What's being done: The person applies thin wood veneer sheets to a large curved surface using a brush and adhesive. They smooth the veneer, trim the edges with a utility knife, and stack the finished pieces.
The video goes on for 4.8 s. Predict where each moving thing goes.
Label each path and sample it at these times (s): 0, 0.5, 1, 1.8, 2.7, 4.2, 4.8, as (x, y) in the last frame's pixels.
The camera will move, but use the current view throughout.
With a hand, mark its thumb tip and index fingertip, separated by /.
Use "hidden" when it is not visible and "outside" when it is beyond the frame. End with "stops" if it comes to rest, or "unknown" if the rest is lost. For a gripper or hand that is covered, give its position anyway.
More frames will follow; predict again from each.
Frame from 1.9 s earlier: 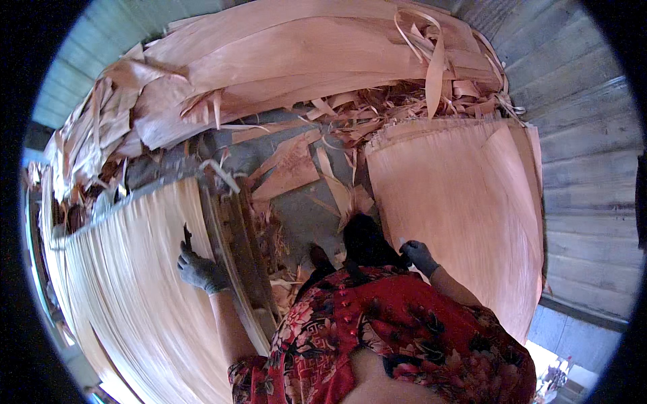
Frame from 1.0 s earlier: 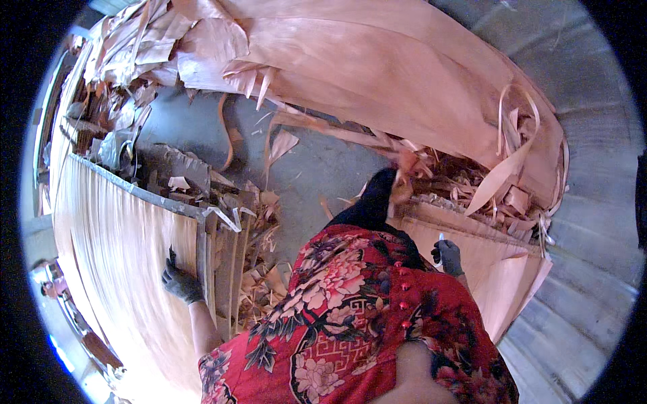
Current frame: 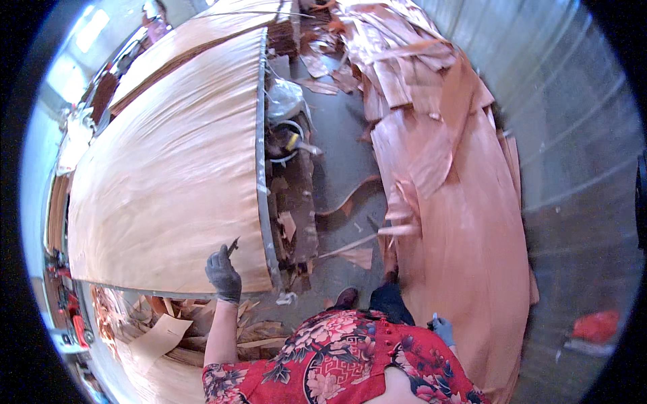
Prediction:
black utility knife: (231, 249) (218, 225) (217, 177) (212, 207) (210, 194) (223, 200) (228, 200)
brush with yellow band: (300, 145) (300, 145) (300, 145) (300, 145) (302, 157) (239, 76) (165, 102)
small roll of tape: (434, 321) (449, 227) (415, 141) (278, 63) hidden hidden hidden
left hand: (225, 259)/(224, 246) (219, 238)/(212, 226) (218, 183)/(212, 176) (214, 206)/(206, 211) (217, 200)/(208, 198) (225, 202)/(217, 205) (229, 204)/(222, 206)
right hand: (434, 317)/(429, 322) (448, 219)/(448, 229) (408, 132)/(413, 145) (270, 62)/(276, 66) (325, 158)/(308, 166) (242, 62)/(244, 62) (168, 95)/(170, 93)

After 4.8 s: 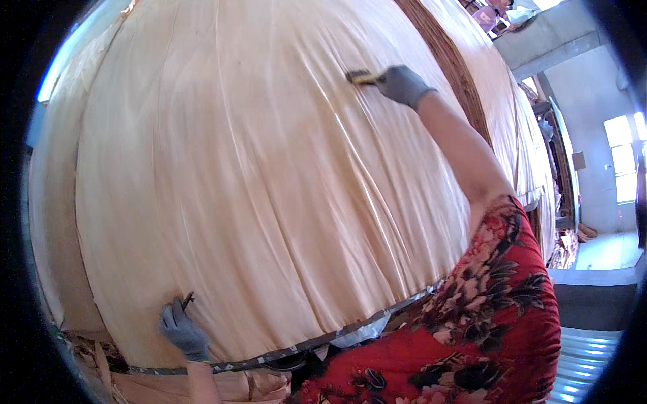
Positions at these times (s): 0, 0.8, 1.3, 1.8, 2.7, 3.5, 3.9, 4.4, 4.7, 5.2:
black utility knife: (186, 302) (179, 287) (181, 286) (178, 287) (180, 303) (174, 301) (171, 299) (173, 280) (179, 283) (181, 285)
brush with yellow band: (366, 78) (317, 360) (299, 345) (312, 375) (257, 74) (381, 131) (377, 207) (396, 297) (328, 303) (322, 302)
left hand: (181, 309)/(175, 300) (175, 302)/(170, 288) (177, 299)/(173, 286) (176, 302)/(169, 290) (179, 312)/(171, 300) (173, 310)/(164, 298) (171, 310)/(163, 296) (171, 297)/(164, 282) (176, 300)/(169, 285) (178, 301)/(171, 289)
right hand: (381, 84)/(387, 86) (342, 373)/(331, 360) (311, 358)/(312, 356) (340, 381)/(331, 375) (278, 74)/(280, 71) (384, 84)/(388, 82) (405, 220)/(407, 207) (423, 306)/(422, 299) (360, 314)/(363, 306) (345, 303)/(338, 293)

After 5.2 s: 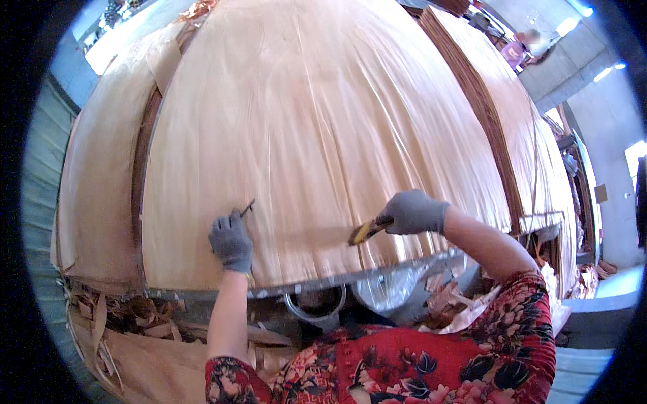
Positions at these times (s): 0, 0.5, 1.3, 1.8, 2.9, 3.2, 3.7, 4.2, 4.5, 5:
black utility knife: (245, 211) (243, 230) (241, 230) (243, 231) (189, 225) (189, 224) (184, 224) (177, 225) (176, 224) (225, 209)
brush with yellow band: (367, 231) (299, 61) (244, 117) (262, 135) (277, 297) (265, 270) (383, 309) (390, 244) (443, 244) (423, 143)
left hand: (236, 225)/(234, 213) (238, 243)/(232, 227) (235, 241)/(233, 226) (236, 243)/(234, 228) (187, 240)/(182, 229) (185, 240)/(182, 228) (182, 239)/(177, 229) (176, 237)/(171, 229) (176, 235)/(170, 231) (221, 218)/(217, 211)
right hand: (387, 227)/(381, 223) (308, 53)/(312, 53) (270, 109)/(261, 114) (286, 139)/(284, 139) (312, 301)/(290, 286) (296, 295)/(287, 282) (411, 315)/(399, 307) (406, 257)/(396, 251) (458, 260)/(457, 258) (433, 141)/(434, 138)

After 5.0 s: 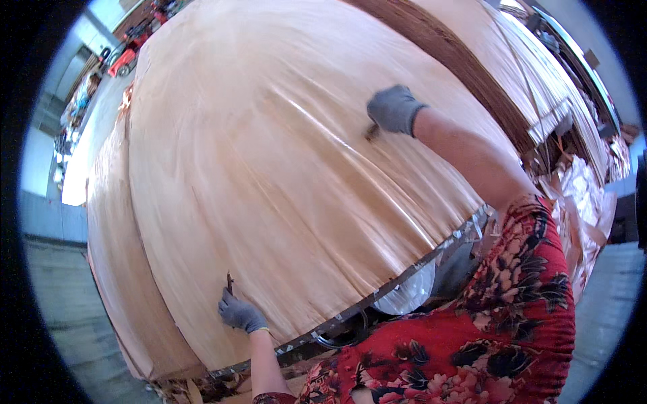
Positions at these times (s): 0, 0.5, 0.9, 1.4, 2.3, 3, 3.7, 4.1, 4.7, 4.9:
black utility knife: (229, 286) (232, 285) (231, 291) (271, 399) (389, 318) (523, 227) (540, 162) (531, 178) (495, 191) (474, 204)
brush with yellow band: (373, 130) (333, 227) (378, 339) (343, 316) hidden hidden hidden (347, 332) stops
long bamboo stick: (537, 104) (537, 104) (537, 104) (537, 104) (537, 104) (537, 104) (554, 105) (545, 104) (462, 135) (429, 134)
left hand: (230, 296)/(224, 291) (235, 294)/(228, 289) (236, 304)/(228, 296) outside/(268, 402) (390, 330)/(386, 318) (474, 226)/(470, 216) (511, 239)/(506, 236) (491, 284)/(486, 281) (410, 344)/(402, 340) (389, 369)/(378, 367)
right hand: (383, 122)/(383, 118) (367, 244)/(350, 232) (407, 343)/(393, 338) (364, 332)/(351, 320) (399, 331)/(391, 324) (518, 228)/(516, 225) (536, 162)/(534, 165) (527, 183)/(525, 185) (494, 199)/(489, 207) (472, 212)/(465, 221)

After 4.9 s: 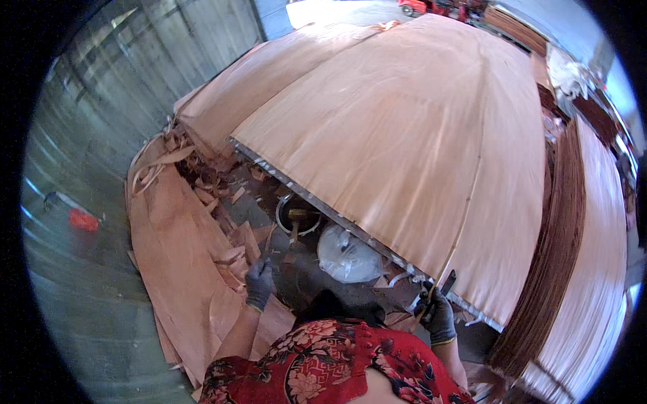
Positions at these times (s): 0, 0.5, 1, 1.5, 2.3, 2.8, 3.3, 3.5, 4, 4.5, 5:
black utility knife: (447, 285) (422, 275) (391, 256) (400, 276) (372, 280) (404, 251) (494, 314) (532, 332) (574, 376) hidden hidden
large thin veneer sheet: (414, 136) (414, 136) (339, 91) (387, 88) (450, 141) (476, 154) (541, 263) (554, 286) (596, 299) (611, 312) (614, 312)
long bamboo stick: (473, 187) (460, 193) hidden hidden hidden hidden hidden hidden hidden hidden hidden
left hand: (269, 263)/(269, 254) (264, 163)/(246, 150) (265, 136)/(257, 138) (356, 134)/(361, 117) (429, 264)/(445, 254) (331, 168)/(335, 162) (378, 229)/(382, 217) (459, 313)/(467, 295) (497, 375)/(497, 372) (531, 335)/(532, 327) (549, 331)/(545, 325)
right hand: (438, 287)/(428, 285) (412, 275)/(404, 274) (378, 258)/(374, 258) (384, 274)/(383, 275) (355, 281)/(366, 277) (385, 250)/(391, 247) (477, 320)/(468, 319) (523, 337)/(517, 327) (572, 378)/(567, 371) unknown

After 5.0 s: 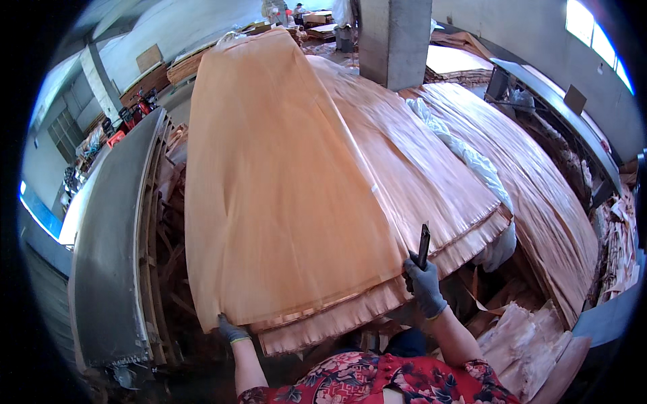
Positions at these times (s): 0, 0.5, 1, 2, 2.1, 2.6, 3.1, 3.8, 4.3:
black utility knife: (424, 247) (460, 219) (481, 204) (482, 204) (487, 204) (478, 207) (475, 219) (494, 240) (563, 263)
large thin veneer sheet: (283, 177) (352, 154) (345, 160) (340, 199) (341, 206) (339, 221) (358, 227) (369, 163) (377, 152)
left hand: (218, 312)/(222, 307) (265, 301)/(262, 300) (279, 307)/(282, 299) (302, 307)/(306, 300) (307, 299)/(309, 296) (304, 302)/(308, 301) (303, 311)/(309, 312) (392, 282)/(375, 268) (390, 279)/(374, 268)
right hand: (408, 260)/(405, 255) (456, 227)/(457, 219) (474, 215)/(474, 207) (475, 214)/(475, 207) (478, 212)/(478, 206) (472, 216)/(472, 219) (467, 229)/(469, 220) (487, 243)/(489, 241) (560, 262)/(561, 261)

